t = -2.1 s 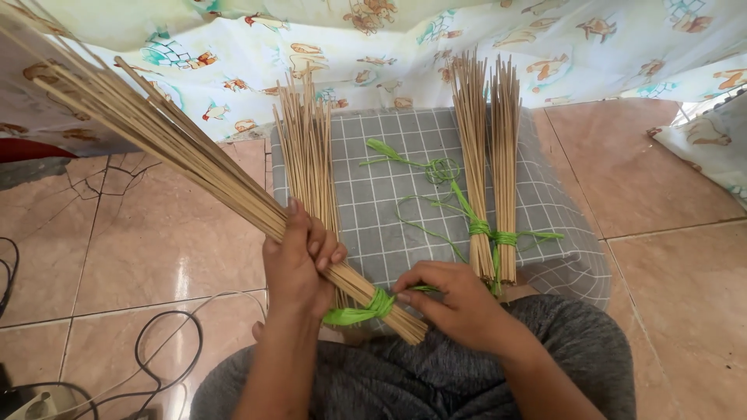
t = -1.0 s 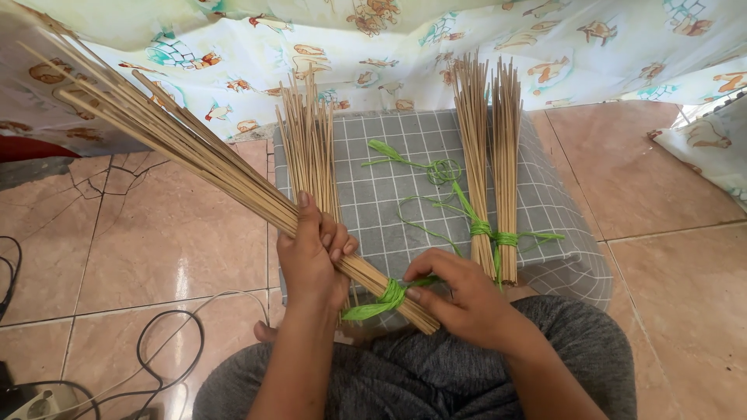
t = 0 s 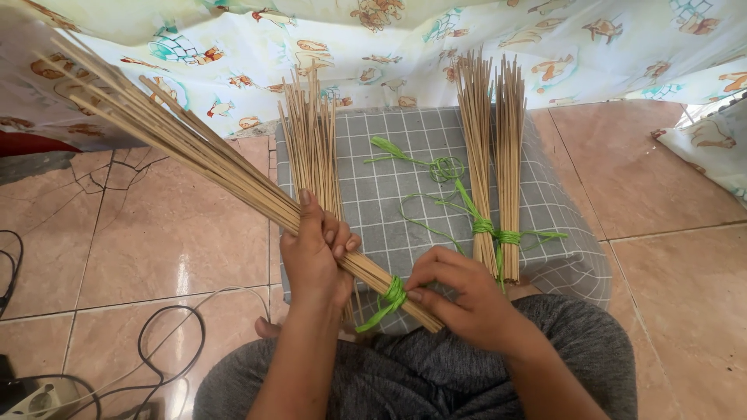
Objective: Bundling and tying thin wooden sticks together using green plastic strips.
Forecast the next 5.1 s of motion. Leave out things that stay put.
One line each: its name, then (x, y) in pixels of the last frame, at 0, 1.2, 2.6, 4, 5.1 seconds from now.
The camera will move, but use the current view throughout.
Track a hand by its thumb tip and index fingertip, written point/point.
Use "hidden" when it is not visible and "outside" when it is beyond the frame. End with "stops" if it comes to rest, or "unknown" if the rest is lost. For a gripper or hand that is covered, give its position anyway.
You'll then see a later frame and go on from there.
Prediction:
bundle of wooden sticks: (249, 184) (262, 183) (211, 201) (235, 179) (258, 180)
green plastic strip: (394, 294) (397, 294) (384, 264) (421, 320) (484, 193)
left hand: (303, 193)/(319, 216) (309, 190)/(320, 222) (242, 194)/(276, 211) (284, 196)/(309, 222) (302, 195)/(321, 228)
right hand: (414, 295)/(406, 290) (422, 295)/(413, 293) (566, 360)/(534, 369) (401, 287)/(377, 262) (437, 256)/(438, 230)

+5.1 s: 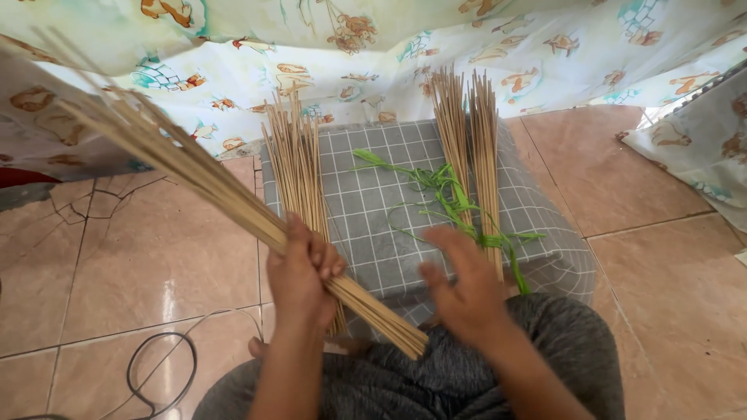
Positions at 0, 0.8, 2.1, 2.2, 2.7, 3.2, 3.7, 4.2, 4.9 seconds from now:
bundle of wooden sticks: (239, 204) (341, 194) (327, 194) (327, 191) (335, 193) (346, 203) stops
bundle of wooden sticks: (487, 178) (487, 178) (487, 178) (487, 178) (487, 178) (487, 178) (510, 177) (505, 174) (489, 177)
green plastic strip: (494, 241) (494, 241) (494, 241) (494, 241) (494, 241) (494, 241) (520, 229) (526, 234) (504, 235)
left hand: (284, 216)/(304, 246) (381, 251)/(332, 213) (334, 209)/(307, 177) (332, 208)/(308, 172) (343, 205)/(327, 197) (326, 222)/(303, 209) (351, 228)/(332, 213) (356, 231)/(340, 215) (361, 233)/(347, 217)
right hand: (418, 266)/(419, 240) (382, 334)/(382, 269) (411, 286)/(406, 244) (410, 287)/(405, 245) (416, 279)/(413, 243) (526, 212)/(525, 208) (509, 211)/(522, 195) (514, 218)/(527, 195) (505, 227)/(503, 191)

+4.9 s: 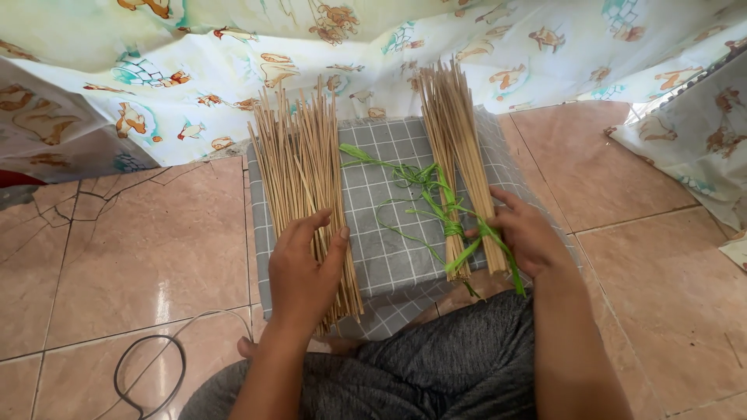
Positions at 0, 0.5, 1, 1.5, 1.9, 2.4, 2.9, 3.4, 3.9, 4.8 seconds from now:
bundle of wooden sticks: (474, 173) (482, 171) (479, 172) (485, 169) (515, 166) (429, 197) (273, 194) (271, 193) (274, 196) (300, 198)
green plastic strip: (489, 230) (498, 233) (492, 229) (499, 231) (540, 231) (521, 317) (367, 306) (365, 300) (360, 299) (351, 321)
left hand: (342, 230)/(329, 214) (344, 231)/(331, 215) (346, 234)/(334, 216) (349, 236)/(336, 218) (350, 238)/(337, 218) (372, 249)/(369, 224) (342, 246)/(338, 229) (340, 242)/(332, 232) (337, 239)/(333, 230) (352, 247)/(347, 242)
right hand: (491, 222)/(489, 187) (486, 232)/(502, 196) (486, 265)/(487, 188) (492, 245)/(481, 214) (529, 246)/(515, 209) (512, 330)/(471, 295) (383, 319)/(372, 271) (391, 303)/(387, 300) (390, 303)/(383, 288) (377, 362)/(385, 351)

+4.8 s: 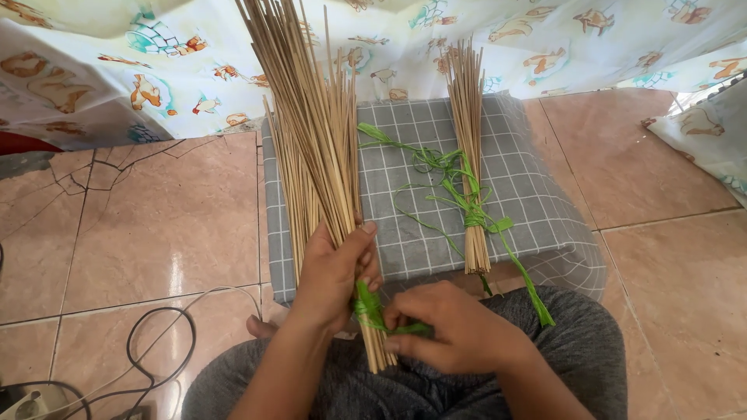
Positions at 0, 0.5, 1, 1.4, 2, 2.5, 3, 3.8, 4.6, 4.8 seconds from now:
bundle of wooden sticks: (324, 175) (324, 175) (256, 169) (287, 168) (292, 166) (190, 172) (303, 165) (303, 173) (311, 178) (310, 175)
green plastic strip: (369, 307) (373, 306) (352, 304) (383, 308) (380, 317) (461, 197) (441, 176) stops
left hand: (371, 231)/(365, 225) (371, 230)/(365, 219) (322, 220)/(322, 213) (359, 229)/(357, 218) (357, 224)/(358, 220) (285, 212)/(284, 215) (369, 232)/(369, 232) (322, 216)/(308, 203) (343, 200)/(312, 203) (344, 201)/(315, 206)
right hand: (392, 349)/(400, 339) (404, 332)/(405, 330) (464, 227)/(429, 249) (392, 291)/(368, 270) (378, 307)/(361, 272) (449, 208)/(462, 173) (374, 329)/(379, 249) (430, 257)/(432, 205) (417, 266)/(418, 213) (415, 267)/(413, 220)

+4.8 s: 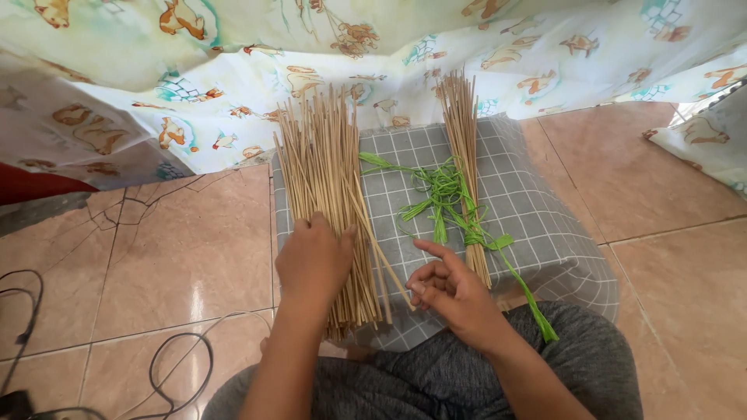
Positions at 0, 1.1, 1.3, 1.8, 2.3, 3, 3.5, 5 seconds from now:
bundle of wooden sticks: (466, 178) (466, 178) (466, 178) (466, 178) (466, 178) (491, 172) (496, 177) (277, 186)
green plastic strip: (468, 223) (468, 223) (467, 225) (452, 223) (436, 234) stops
green plastic strip: (438, 198) (438, 198) (439, 197) (398, 216) (407, 200) stops
green plastic strip: (474, 236) (474, 236) (474, 236) (474, 236) (474, 236) (504, 216) (513, 218) (366, 297)
left hand: (350, 227)/(323, 232) (347, 229)/(321, 211) (354, 231)/(328, 212) (357, 234)/(334, 213) (349, 228)/(331, 211) (288, 217)/(274, 205) (290, 214)/(277, 201) (347, 231)/(345, 228)
right hand: (418, 289)/(415, 243) (518, 210)/(520, 191) (463, 199)/(481, 168) (390, 240)/(381, 205) (490, 224)/(494, 207) (496, 222)/(501, 201) (509, 211)/(505, 202) (401, 308)/(396, 304)

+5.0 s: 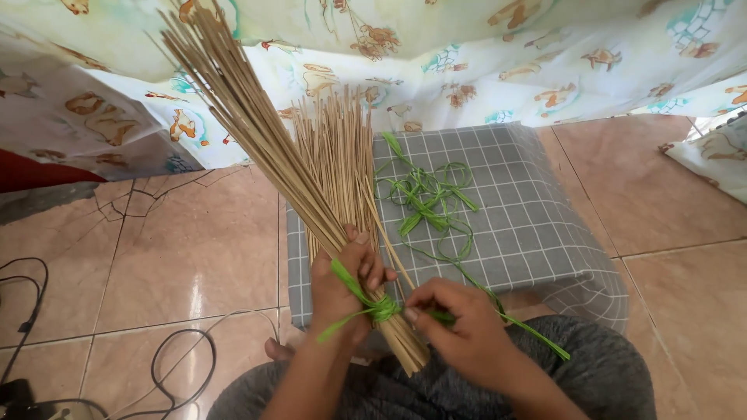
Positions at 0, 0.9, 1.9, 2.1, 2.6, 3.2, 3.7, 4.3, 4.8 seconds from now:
bundle of wooden sticks: (298, 189) (313, 200) (299, 198) (313, 190) (199, 224) (339, 211) (363, 215) (388, 219) (385, 206)
green plastic strip: (423, 208) (423, 208) (423, 208) (423, 208) (423, 208) (429, 206) (459, 193) (481, 197) (486, 194)
green plastic strip: (384, 308) (382, 315) (402, 322) (403, 320) (483, 284) (500, 242) (518, 237) (535, 232) (541, 229)
green plastic strip: (414, 173) (414, 173) (414, 173) (414, 173) (414, 173) (414, 173) (428, 174) (439, 178) (440, 174)
left hand: (363, 237)/(361, 234) (370, 239)/(367, 237) (380, 248)/(390, 248) (383, 245)/(400, 249) (274, 227)/(290, 238) (378, 246)/(387, 249) (399, 251)/(374, 237) (405, 246)/(368, 203) (391, 221)/(373, 177)
right hand: (415, 318)/(410, 314) (409, 323)/(404, 326) (413, 304)/(397, 281) (390, 345)/(382, 276) (456, 291)/(446, 279) (413, 247)/(412, 212) (418, 234)/(441, 201) (424, 236)/(447, 209) (428, 243)/(440, 217)

